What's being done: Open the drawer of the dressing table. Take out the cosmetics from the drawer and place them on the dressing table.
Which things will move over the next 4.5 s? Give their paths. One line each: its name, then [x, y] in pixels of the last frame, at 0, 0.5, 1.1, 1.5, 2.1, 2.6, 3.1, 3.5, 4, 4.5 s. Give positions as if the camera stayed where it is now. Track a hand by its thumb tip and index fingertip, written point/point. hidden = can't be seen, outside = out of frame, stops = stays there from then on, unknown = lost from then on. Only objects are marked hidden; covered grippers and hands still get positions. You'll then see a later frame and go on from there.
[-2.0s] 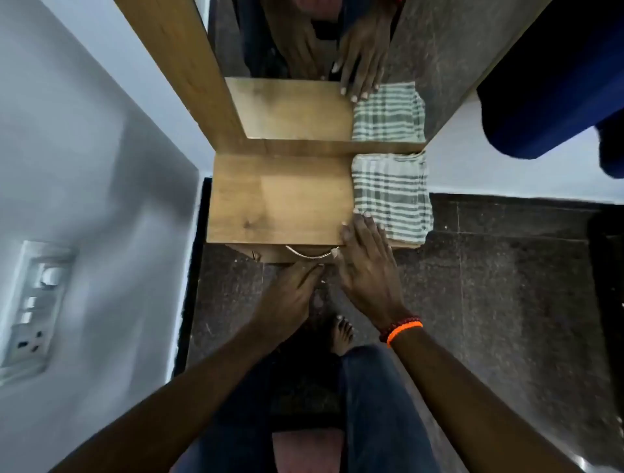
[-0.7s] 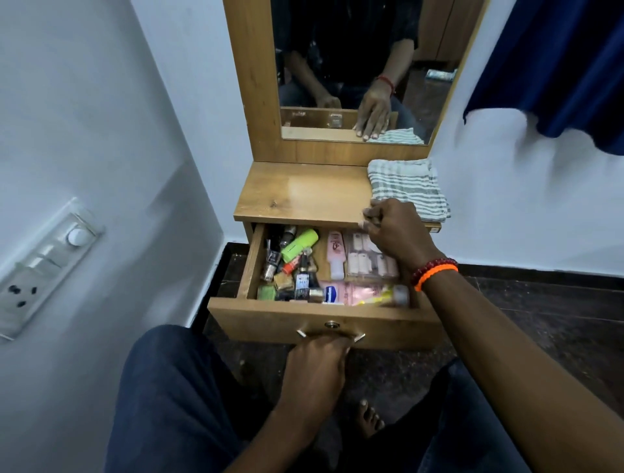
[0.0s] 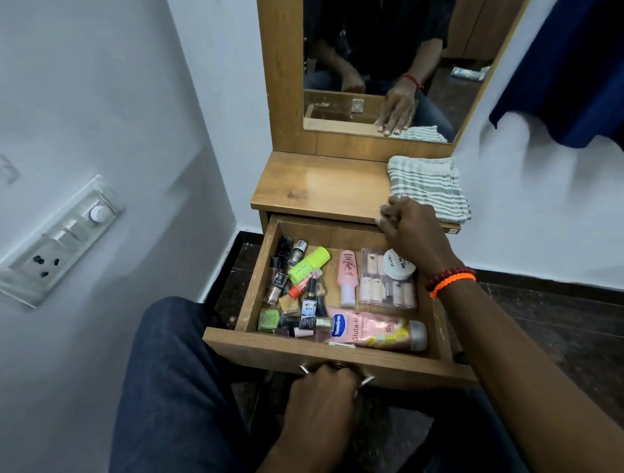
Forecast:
wooden drawer: [341, 317] [339, 292] stops
small black bottle with blue-white label: [309, 305] [309, 305] [309, 309] [306, 258] [287, 175] [278, 159] [277, 143] stops
nail polish with metallic cap: [317, 322] [317, 322] [315, 321] [337, 260] [335, 194] [317, 156] [298, 137] [293, 141] stops
left hand: [352, 387]/[355, 373] [306, 271]/[303, 263] [312, 278]/[313, 271] [311, 241]/[307, 236] [288, 169]/[291, 163] [282, 165]/[285, 160] [280, 146]/[279, 136] [279, 150]/[273, 139] [274, 177]/[265, 158] [311, 265]/[310, 255]
right hand: [382, 218]/[388, 215] [342, 302]/[337, 288] [316, 329]/[321, 304] [341, 264]/[347, 255] [321, 206]/[336, 203] [307, 161]/[326, 175] [292, 142]/[299, 137] [288, 153]/[299, 144] [301, 179]/[314, 174] [340, 284]/[321, 274]

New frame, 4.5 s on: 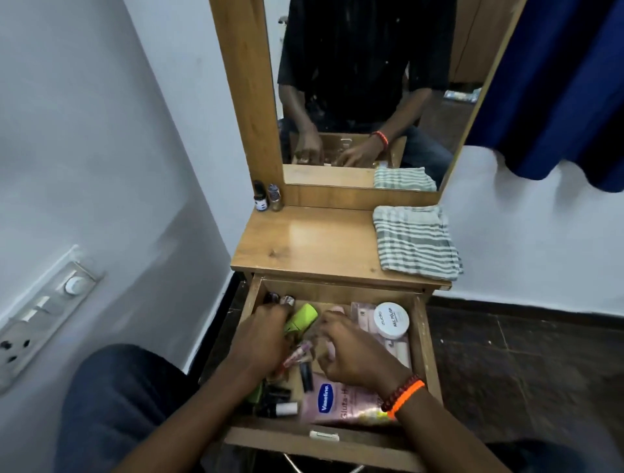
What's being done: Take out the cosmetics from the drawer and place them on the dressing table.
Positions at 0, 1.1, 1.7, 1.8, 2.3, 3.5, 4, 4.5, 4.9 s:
lime green bottle: [301, 320] [252, 218] [255, 200] [255, 200] [249, 194] stops
pink and red lip balm: [298, 354] [277, 234] [272, 199] stops
glitter nail polish with dark cap: [262, 353] [262, 353] [262, 353] [262, 353] [262, 353] [265, 285] [251, 230] [256, 217] [256, 215]
silver nail polish with silver band: [287, 302] [287, 302] [287, 302] [287, 302] [287, 302] [297, 284] [281, 233] [273, 211] [271, 213]
left hand: [295, 329]/[295, 316] [259, 227]/[249, 212] [261, 215]/[251, 199] [260, 218]/[249, 201] [263, 271]/[262, 262] [267, 293]/[266, 285] [255, 235]/[248, 227] [258, 227]/[251, 215] [256, 234]/[246, 225]
right hand: [325, 350]/[306, 339] [278, 234]/[280, 234] [272, 217]/[277, 217] [271, 217]/[277, 215] [277, 260]/[273, 254] [289, 293]/[298, 288] [275, 243]/[282, 242] [269, 225]/[279, 224] [271, 232]/[283, 226]

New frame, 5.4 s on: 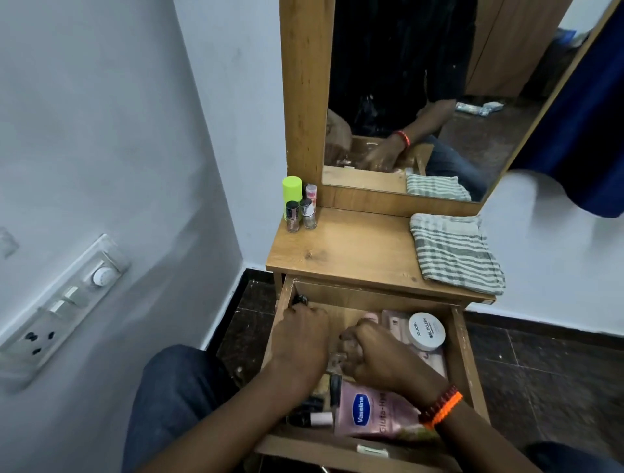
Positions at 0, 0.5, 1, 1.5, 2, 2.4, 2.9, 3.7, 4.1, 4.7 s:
slim lip gloss with black cap: hidden hidden hidden hidden [307, 288] [292, 232] [289, 232] [289, 223] stops
square pale nail polish with black cap: [337, 367] [333, 377] [340, 372] [347, 367] [340, 311] [319, 232] [314, 230] [307, 224] stops
black lipstick tube: [299, 300] [299, 300] [299, 300] [299, 300] [299, 300] [299, 300] [299, 300] [299, 300] [297, 288] [294, 266]
gold nail polish with black cap: [321, 385] [321, 385] [321, 385] [321, 385] [321, 385] [321, 385] [321, 385] [321, 385] [323, 380] [332, 304]
left hand: [308, 326]/[314, 317] [305, 352]/[300, 344] [315, 351]/[303, 343] [313, 355]/[315, 339] [311, 293]/[318, 284] [293, 232]/[295, 219] [289, 240]/[287, 226] [304, 272]/[304, 273] [317, 330]/[315, 314] [303, 273]/[299, 259]
right hand: [345, 360]/[347, 359] [343, 386]/[327, 358] [343, 393]/[341, 391] [345, 364]/[341, 358] [342, 307]/[340, 304] [320, 223]/[317, 219] [311, 238]/[314, 223] [319, 280]/[326, 289] [342, 345]/[346, 350] [329, 281]/[344, 290]

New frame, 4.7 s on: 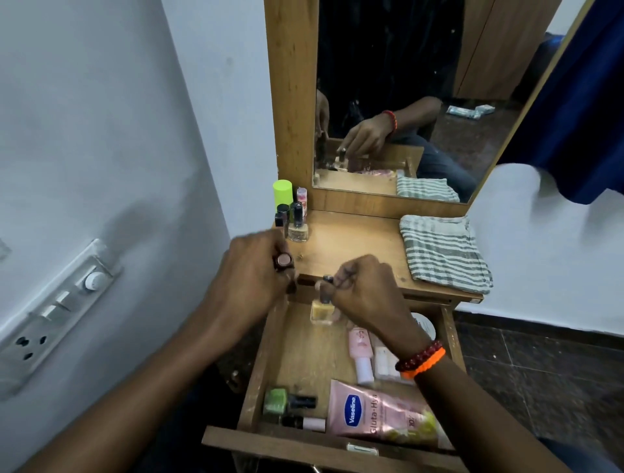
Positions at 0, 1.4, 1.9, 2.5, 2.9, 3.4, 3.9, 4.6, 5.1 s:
black lipstick tube: [285, 268] [275, 229] [275, 223] stops
gold nail polish with black cap: [323, 305] [300, 230] stops
green nail polish with black cap: [279, 401] [279, 401] [286, 376] [295, 346] [302, 325] [278, 252] stops
dark nail polish with white cap: [305, 423] [305, 423] [308, 424] [310, 424] [323, 338] [300, 248] stops
left hand: [293, 275]/[289, 262] [282, 234]/[264, 201] [308, 388]/[315, 380] [304, 405]/[310, 392] [297, 321]/[310, 312] [276, 242]/[279, 227] [276, 243]/[274, 227] [338, 354]/[339, 343] [340, 371]/[336, 362]
right hand: [319, 283]/[335, 291] [303, 240]/[321, 235] [326, 422]/[323, 421] [313, 423]/[319, 417] [327, 337]/[325, 330] [304, 241]/[302, 236] [305, 242]/[301, 233] [352, 338]/[356, 331] [410, 428]/[406, 400]

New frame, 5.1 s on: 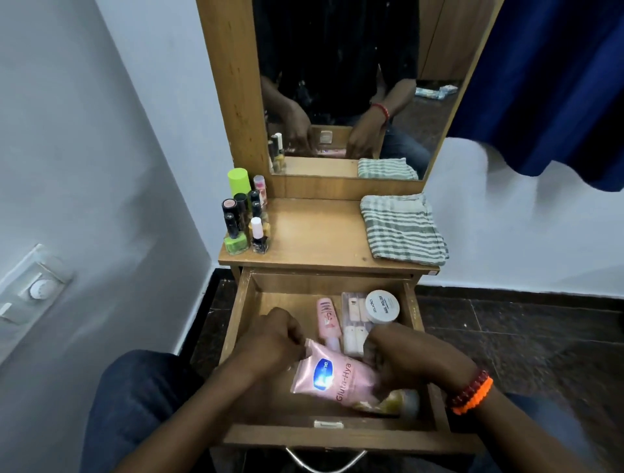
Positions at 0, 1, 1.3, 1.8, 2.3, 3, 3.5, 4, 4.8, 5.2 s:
pink Vaseline lotion tube: [346, 380] [281, 163] stops
small pink bottle with white cap: [329, 323] [329, 323] [329, 323] [329, 323] [327, 331] [332, 185] [320, 181] stops
round white nail polish remover jar: [382, 306] [382, 306] [382, 306] [382, 306] [382, 306] [382, 306] [382, 306] [382, 306] [376, 304] [366, 308]
left hand: [306, 353]/[302, 345] [295, 119]/[294, 115] [297, 119]/[296, 113] [327, 214]/[333, 215] [325, 310]/[337, 306] [343, 212]/[324, 207] [329, 193]/[316, 198] [325, 194]/[312, 201] [365, 322]/[341, 312] [336, 322]/[331, 313]
right hand: [376, 399]/[372, 374] [278, 187]/[292, 183] [279, 188]/[290, 180] [327, 268]/[337, 271] [322, 348]/[342, 350] [335, 179]/[337, 162] [323, 182]/[325, 167] [320, 178]/[329, 168] [374, 316]/[379, 314] [366, 318]/[378, 311]

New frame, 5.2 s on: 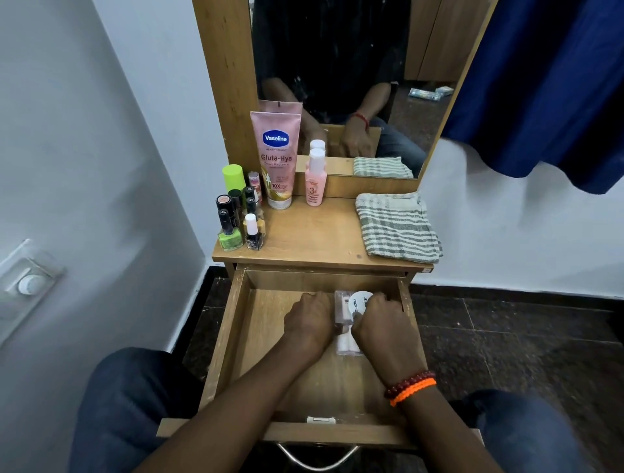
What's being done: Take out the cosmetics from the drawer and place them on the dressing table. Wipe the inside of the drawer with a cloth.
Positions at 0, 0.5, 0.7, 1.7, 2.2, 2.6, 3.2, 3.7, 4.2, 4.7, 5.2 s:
clear plastic box of false nails: [355, 324] [347, 331] [345, 330] [332, 244] [332, 239] [332, 238] [333, 238] [333, 238] [330, 236] [327, 226] [326, 231]
round white nail polish remover jar: [360, 304] [351, 314] [349, 311] [331, 227] [329, 221] [329, 221] [332, 221] [332, 221] [329, 219] [325, 213] [325, 213]
green and white striped cloth: [397, 226] [397, 226] [397, 226] [397, 226] [397, 226] [397, 226] [395, 221] [401, 223] [409, 221] [391, 225] [406, 224]
left hand: [330, 318]/[326, 309] [331, 326]/[326, 319] [329, 329]/[320, 316] [309, 246]/[302, 243] [304, 232]/[299, 227] [301, 233]/[300, 232] [393, 303]/[393, 270] [395, 266]/[397, 252] [328, 263]/[317, 242] [352, 265]/[348, 244] [413, 249]/[409, 242]
right hand: [360, 314]/[372, 308] [353, 311]/[366, 305] [346, 312]/[364, 297] [329, 226]/[358, 214] [327, 218]/[355, 211] [327, 218]/[356, 213] [406, 227]/[421, 213] [409, 233]/[426, 233] [344, 242]/[350, 228] [389, 211]/[399, 199] [424, 222]/[434, 226]

